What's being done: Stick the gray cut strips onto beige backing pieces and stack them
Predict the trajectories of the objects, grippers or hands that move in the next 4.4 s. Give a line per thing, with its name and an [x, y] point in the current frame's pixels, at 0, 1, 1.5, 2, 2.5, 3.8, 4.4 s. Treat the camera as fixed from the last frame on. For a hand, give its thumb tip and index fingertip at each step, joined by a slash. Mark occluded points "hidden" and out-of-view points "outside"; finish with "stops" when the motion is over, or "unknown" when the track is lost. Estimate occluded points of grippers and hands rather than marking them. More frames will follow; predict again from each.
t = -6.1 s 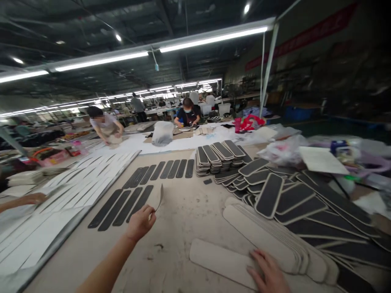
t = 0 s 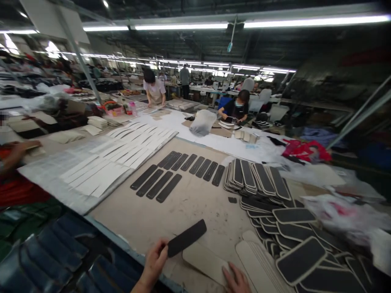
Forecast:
gray cut strip: [186, 238] outside [200, 266] [198, 254] [198, 257] [198, 262] [198, 261]
beige backing piece: [206, 263] [201, 255] [201, 255] [199, 252] [199, 257] [198, 262] [198, 261]
left hand: [168, 248]/[169, 250] outside [171, 251]/[171, 256] [174, 240]/[175, 243] [174, 246]/[174, 244] [170, 256]/[169, 247] [172, 254]/[170, 247]
right hand: [227, 287]/[217, 268] [234, 288]/outside [225, 271]/[228, 278] [222, 263]/[223, 272] [221, 264]/[223, 275] stops

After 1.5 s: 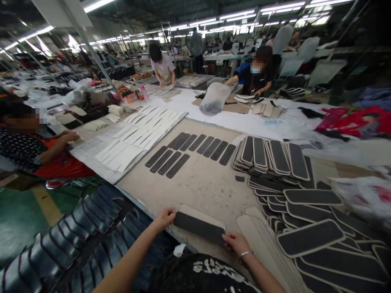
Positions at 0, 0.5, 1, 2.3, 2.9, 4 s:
gray cut strip: [199, 228] [201, 220] [201, 222] [200, 225] stops
left hand: [175, 215]/[175, 218] [180, 207]/[181, 209] [180, 212]/[180, 210] [177, 218]/[177, 212] stops

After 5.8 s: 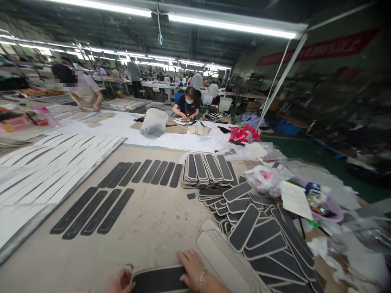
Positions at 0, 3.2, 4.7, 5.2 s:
gray cut strip: [160, 280] hidden [245, 214] [245, 214]
beige backing piece: [160, 278] hidden [245, 214] [245, 214]
gray cut strip: [116, 211] [114, 208] [165, 270] [165, 272]
left hand: [135, 281]/[131, 278] [105, 235]/[107, 234] [135, 263]/[136, 266] [138, 261]/[138, 266]
right hand: [180, 282]/[178, 255] [177, 265]/[173, 264] [192, 269]/[192, 261] [192, 267]/[194, 268]

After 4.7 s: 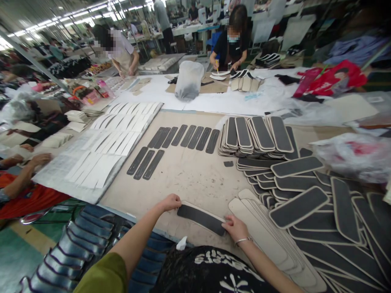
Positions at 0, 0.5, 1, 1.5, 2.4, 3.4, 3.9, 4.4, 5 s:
left hand: [178, 206]/[179, 208] [180, 205]/[180, 208] [181, 206]/[181, 205] [181, 206]/[181, 204] [179, 205]/[178, 203] [201, 233]/[202, 215] [180, 207]/[180, 207] stops

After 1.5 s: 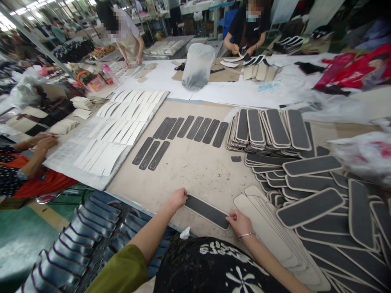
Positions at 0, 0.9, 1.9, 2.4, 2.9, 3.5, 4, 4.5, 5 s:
left hand: [185, 198]/[186, 196] [183, 197]/[182, 195] [205, 226]/[207, 208] [185, 199]/[184, 199] [184, 198]/[185, 199] [184, 198]/[185, 200] [211, 222]/[212, 207] [195, 211]/[197, 197] [195, 210]/[197, 196]
right hand: [228, 217]/[231, 219] [228, 217]/[231, 219] [227, 217]/[231, 219] [228, 217]/[231, 218] [228, 217]/[231, 218] [229, 221]/[230, 216] [229, 221]/[230, 217] [229, 220]/[229, 215] [210, 235]/[206, 213]

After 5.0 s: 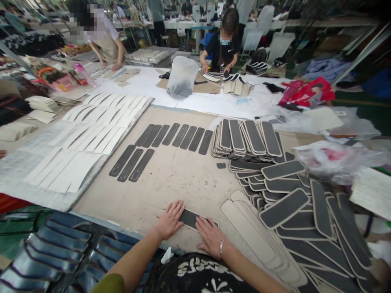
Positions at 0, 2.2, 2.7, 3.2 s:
gray cut strip: [193, 220] hidden [312, 196] [312, 196]
beige backing piece: [193, 220] hidden [312, 196] [312, 196]
gray cut strip: [142, 165] [140, 165] [148, 163] [168, 195]
beige backing piece: hidden hidden [236, 220] [200, 219]
left hand: [182, 224]/[185, 208] [136, 182]/[135, 183] [140, 182]/[139, 184] [135, 216]/[138, 218]

